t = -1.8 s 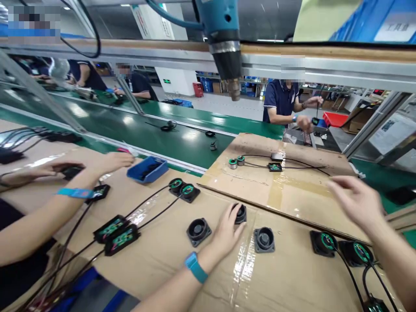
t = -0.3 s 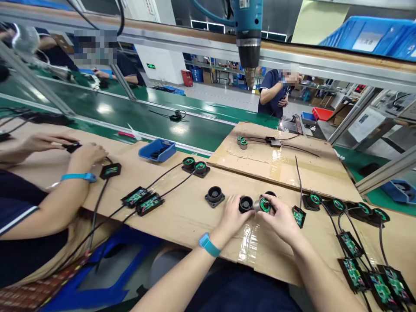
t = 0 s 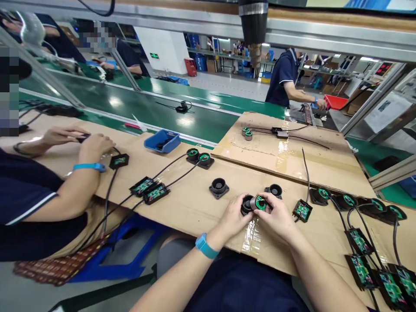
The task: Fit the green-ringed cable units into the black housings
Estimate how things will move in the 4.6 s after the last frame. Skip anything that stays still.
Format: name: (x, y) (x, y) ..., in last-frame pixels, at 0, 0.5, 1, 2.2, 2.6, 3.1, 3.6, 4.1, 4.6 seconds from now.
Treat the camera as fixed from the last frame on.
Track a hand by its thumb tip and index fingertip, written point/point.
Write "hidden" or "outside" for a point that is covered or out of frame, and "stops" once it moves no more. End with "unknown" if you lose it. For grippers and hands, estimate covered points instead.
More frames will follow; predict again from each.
black square housing: (247, 205) (246, 202) (248, 207) (240, 198) (236, 203) (239, 209) (244, 205) (251, 205) (258, 207)
green-ringed cable unit: (260, 204) (259, 201) (252, 205) (249, 197) (243, 200) (241, 204) (245, 202) (251, 203) (271, 207)
left hand: (252, 211)/(250, 195) (251, 210)/(251, 194) (249, 214)/(253, 197) (229, 209)/(231, 186) (224, 206)/(230, 187) (253, 227)/(242, 187) (252, 209)/(247, 194) (250, 207)/(247, 202) (253, 212)/(252, 210)
right hand: (258, 210)/(258, 196) (258, 208)/(260, 193) (252, 213)/(250, 197) (248, 203)/(250, 194) (245, 205)/(249, 198) (253, 208)/(253, 204) (259, 207)/(260, 212) (305, 217)/(290, 195) (331, 272)/(326, 252)

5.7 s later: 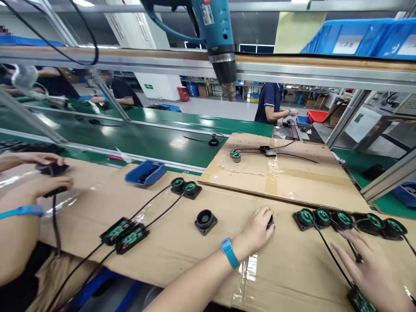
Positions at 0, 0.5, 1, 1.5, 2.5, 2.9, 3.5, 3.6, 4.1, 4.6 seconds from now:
black square housing: (268, 220) (233, 227) (235, 223) (233, 227) (233, 230) (234, 232) (237, 238) (237, 238) (241, 238) (246, 228)
green-ringed cable unit: (236, 156) (235, 157) (242, 175) (256, 233) (254, 236) (255, 235) (240, 238) (241, 237) (243, 234) (250, 224)
left hand: (273, 229)/(276, 211) (240, 231)/(232, 210) (240, 231)/(234, 211) (238, 234)/(229, 212) (241, 238)/(233, 221) (239, 238)/(235, 222) (242, 244)/(242, 227) (242, 244)/(242, 227) (246, 245)/(242, 226) (237, 255)/(228, 219)

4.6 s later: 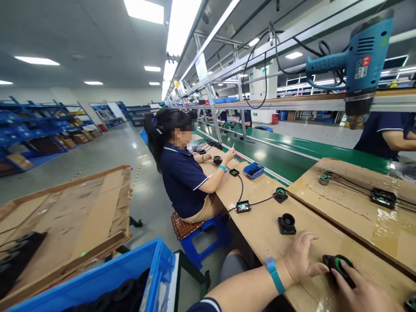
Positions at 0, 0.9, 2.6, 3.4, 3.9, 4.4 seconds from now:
black square housing: (335, 265) (336, 267) (411, 299) stops
black square housing: (287, 224) (287, 224) (287, 221) (291, 222) (299, 234) (306, 250)
green-ringed cable unit: (342, 264) (338, 264) outside stops
green-ringed cable unit: (324, 179) (324, 179) (324, 179) (320, 183) (318, 234) (313, 249)
left hand: (330, 280)/(319, 238) (340, 295)/(336, 255) (293, 225)/(282, 203) (301, 232)/(294, 212) (301, 239)/(301, 223) (309, 254)/(309, 237)
right hand: (344, 277)/(339, 266) (402, 302)/(380, 270) unknown

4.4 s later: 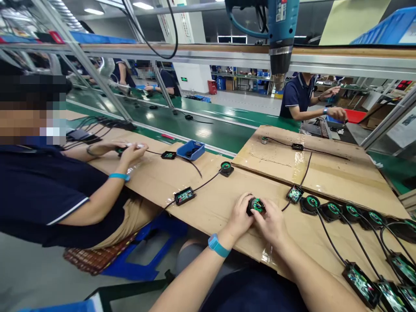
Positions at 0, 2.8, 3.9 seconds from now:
black square housing: (254, 207) (243, 192) (212, 161)
green-ringed cable unit: (257, 205) (243, 188) (227, 178)
left hand: (255, 209)/(254, 197) (248, 198)/(246, 194) (194, 198)/(207, 185)
right hand: (255, 209)/(257, 198) (270, 212)/(266, 206) (262, 238)/(257, 234)

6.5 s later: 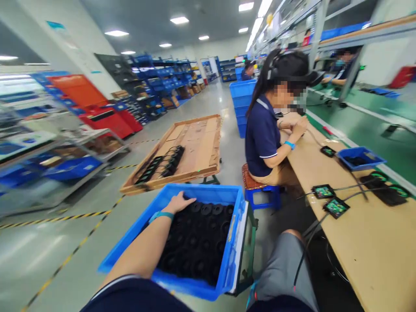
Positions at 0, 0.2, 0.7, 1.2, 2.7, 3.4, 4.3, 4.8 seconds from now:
black square housing: hidden hidden hidden (246, 193) outside outside outside outside
black square housing: hidden hidden hidden (253, 182) outside outside outside outside

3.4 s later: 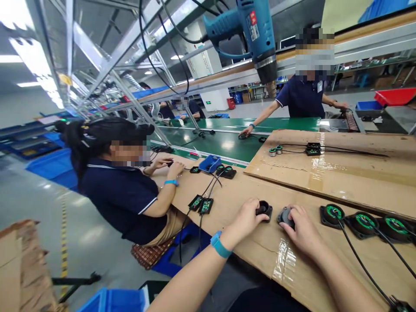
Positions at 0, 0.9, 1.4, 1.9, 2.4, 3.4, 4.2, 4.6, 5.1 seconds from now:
black square housing: (362, 226) (362, 226) (362, 226) (362, 226) (374, 231) outside outside outside hidden
black square housing: (332, 216) (332, 216) (332, 216) (332, 216) (346, 228) hidden outside outside hidden
green-ringed cable unit: (365, 221) (365, 221) (365, 221) (365, 221) (374, 228) outside outside outside hidden
green-ringed cable unit: (334, 211) (334, 211) (334, 211) (334, 211) (356, 226) hidden outside outside hidden
green-ringed cable unit in black housing: (396, 228) (396, 228) (396, 228) (396, 228) (396, 228) outside outside outside hidden
left hand: (267, 214)/(259, 211) (252, 198)/(254, 205) unknown
right hand: (284, 221)/(290, 222) (284, 228)/(283, 216) (309, 216)/(316, 205) outside outside unknown

